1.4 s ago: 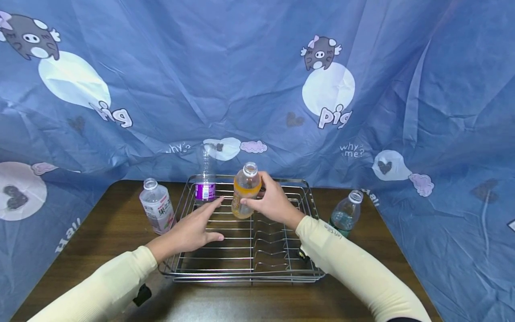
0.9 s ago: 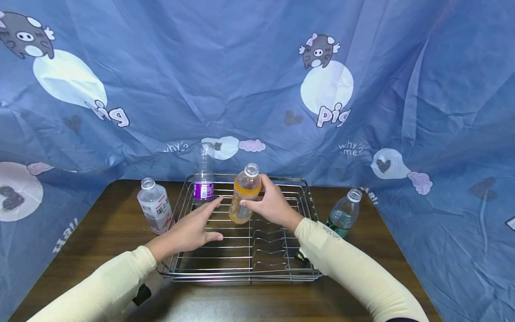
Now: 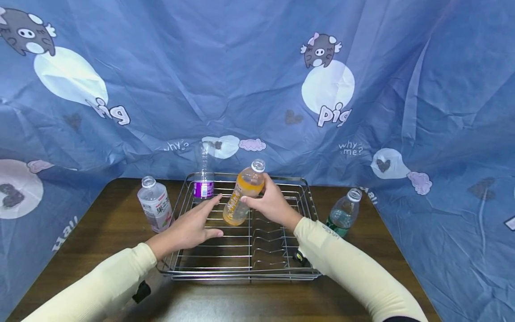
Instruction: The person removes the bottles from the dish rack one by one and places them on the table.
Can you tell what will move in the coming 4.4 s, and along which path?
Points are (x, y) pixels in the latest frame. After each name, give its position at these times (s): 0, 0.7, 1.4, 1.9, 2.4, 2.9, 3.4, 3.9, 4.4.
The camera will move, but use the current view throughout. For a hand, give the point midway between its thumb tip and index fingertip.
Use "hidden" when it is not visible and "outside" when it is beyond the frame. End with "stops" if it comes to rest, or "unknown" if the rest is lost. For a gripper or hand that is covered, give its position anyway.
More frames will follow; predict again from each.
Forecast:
plastic bottle with orange label: (245, 193) (241, 197) (241, 197) (240, 199) (239, 199) (238, 196) (239, 196) (236, 198) (232, 197)
left hand: (222, 211) (224, 209) (227, 209) (230, 207) (233, 206) (233, 202) (233, 203) (231, 205) (226, 205)
right hand: (244, 185) (241, 188) (241, 188) (239, 190) (238, 189) (237, 188) (237, 187) (235, 189) (233, 192)

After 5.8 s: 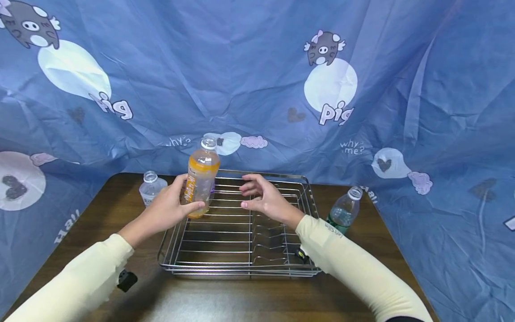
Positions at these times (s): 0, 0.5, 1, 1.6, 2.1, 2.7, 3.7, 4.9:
plastic bottle with orange label: (201, 178) (188, 178) (173, 182) (147, 187) (134, 203) (136, 215) (142, 222) (152, 233)
left hand: (201, 188) (189, 188) (177, 191) (153, 197) (143, 212) (146, 224) (151, 230) (129, 204)
right hand: (240, 189) (239, 189) (238, 191) (240, 190) (238, 190) (238, 190) (241, 192) (263, 201)

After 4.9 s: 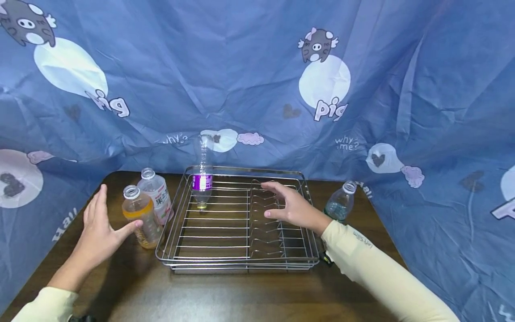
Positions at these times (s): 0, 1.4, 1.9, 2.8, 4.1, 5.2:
left hand: (128, 200) (194, 176) (201, 175) (207, 167) (215, 177) (210, 181)
right hand: (260, 197) (274, 201) (278, 203) (284, 204) stops

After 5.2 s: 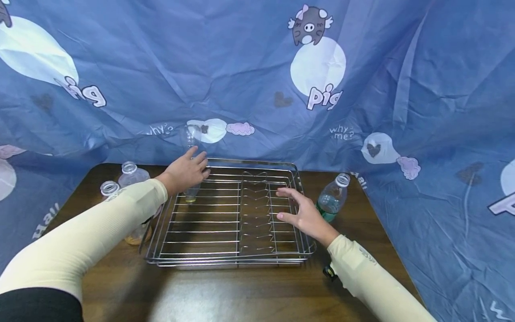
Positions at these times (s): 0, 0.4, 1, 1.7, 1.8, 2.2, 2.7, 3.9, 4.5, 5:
clear bottle with purple label: (191, 165) (191, 164) (190, 163) (189, 163) (188, 164) (186, 162) (189, 163) (209, 177) stops
left hand: (199, 174) (197, 174) (194, 176) (195, 178) (196, 177) (197, 176) (203, 174) (223, 180) (222, 174) (220, 173)

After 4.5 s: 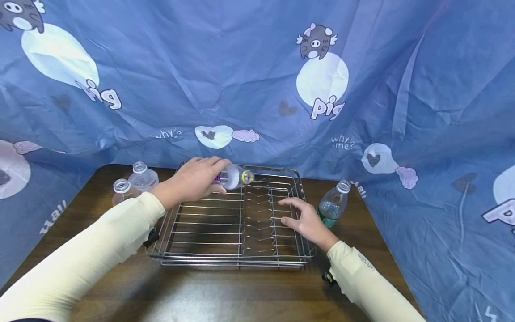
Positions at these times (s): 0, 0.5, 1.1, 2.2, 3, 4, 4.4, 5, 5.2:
clear bottle with purple label: (220, 177) (220, 177) (222, 178) (227, 183) (230, 185) (237, 188) (239, 190) (246, 195) (247, 196)
left hand: (229, 177) (227, 176) (226, 177) (230, 178) (227, 178) (231, 178) (233, 183) (237, 190) (238, 191)
right hand: (276, 208) (276, 208) (277, 206) (275, 201) (270, 201) (264, 200) (259, 197) stops

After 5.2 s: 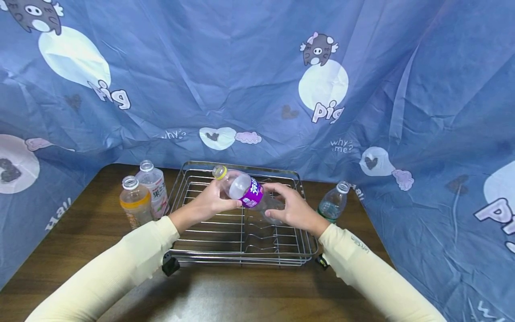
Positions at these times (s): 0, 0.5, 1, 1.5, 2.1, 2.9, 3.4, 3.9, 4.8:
clear bottle with purple label: (251, 194) (254, 198) (256, 203) (263, 200) (280, 196) (296, 193) (310, 192) (321, 191) (345, 200)
left hand: (242, 189) (245, 194) (246, 198) (242, 205) (240, 206) (237, 208) (234, 210) (231, 210) (229, 207)
right hand: (260, 198) (258, 203) (262, 207) (268, 204) (280, 201) (291, 200) (303, 199) (311, 196) (332, 210)

